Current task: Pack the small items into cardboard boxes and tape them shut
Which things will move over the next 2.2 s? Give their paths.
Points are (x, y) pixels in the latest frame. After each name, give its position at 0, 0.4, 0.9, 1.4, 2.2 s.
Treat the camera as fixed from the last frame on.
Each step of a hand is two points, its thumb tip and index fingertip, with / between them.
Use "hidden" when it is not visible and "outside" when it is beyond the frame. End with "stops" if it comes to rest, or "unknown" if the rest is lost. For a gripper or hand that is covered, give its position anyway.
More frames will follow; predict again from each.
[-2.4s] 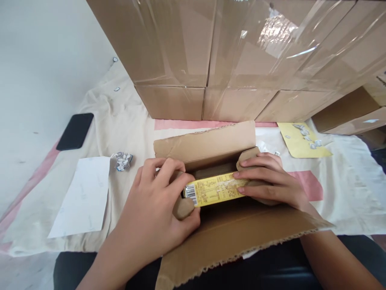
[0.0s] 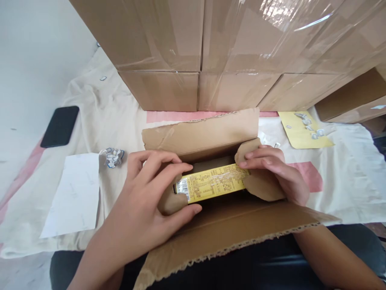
long brown cardboard box: (216, 189) (217, 187) (216, 174) (213, 183) (214, 180)
left hand: (193, 199)/(191, 173) (190, 194)/(183, 175) (172, 174)/(168, 136) (170, 177)/(140, 118) (178, 196)/(188, 183)
right hand: (265, 187)/(265, 161) (270, 201)/(266, 163) unknown

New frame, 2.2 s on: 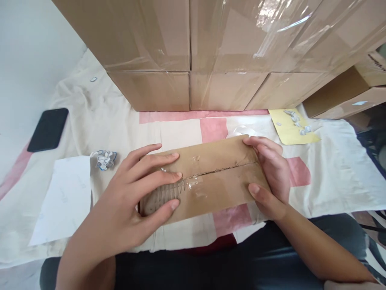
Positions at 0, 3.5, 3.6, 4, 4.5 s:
white tape dispenser: hidden (274, 158) (274, 158) (263, 149) (252, 138)
left hand: (169, 194)/(179, 181) (170, 183)/(174, 171) (169, 181)/(174, 171) (161, 173)/(173, 169) (158, 169)/(177, 170)

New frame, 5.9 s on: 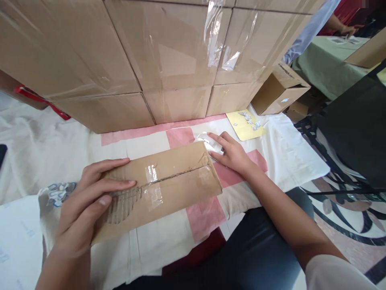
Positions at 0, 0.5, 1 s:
white tape dispenser: (210, 143) (216, 150) (219, 154)
right hand: (210, 152)/(208, 134) (213, 157)/(214, 137) (216, 161)/(214, 143)

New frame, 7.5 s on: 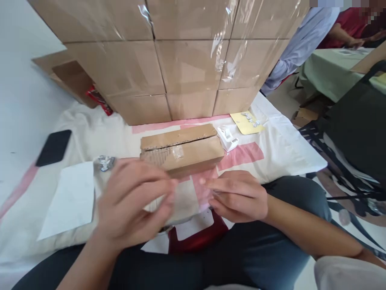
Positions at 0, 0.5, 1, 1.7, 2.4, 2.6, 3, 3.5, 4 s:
strip of clear tape: (208, 190) (199, 192) (178, 168) (173, 147) (172, 148) (172, 150) (166, 150) (163, 148) (161, 148)
left hand: (167, 186)/(167, 187) (191, 195)/(199, 199) unknown
right hand: (209, 200)/(222, 211) (201, 202)/(211, 212) (220, 160)/(230, 173) (202, 160)/(197, 144) (204, 162)/(199, 145) stops

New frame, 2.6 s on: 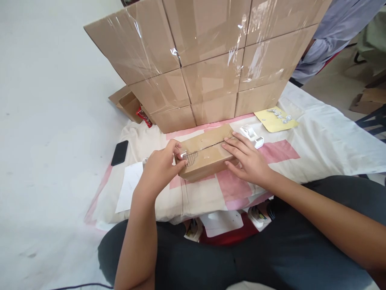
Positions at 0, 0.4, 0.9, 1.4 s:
strip of clear tape: (198, 151) (193, 151) (191, 150) (189, 150)
left hand: (183, 161)/(181, 152) (184, 159)/(179, 150) (186, 154)/(177, 145) (184, 147)/(177, 144)

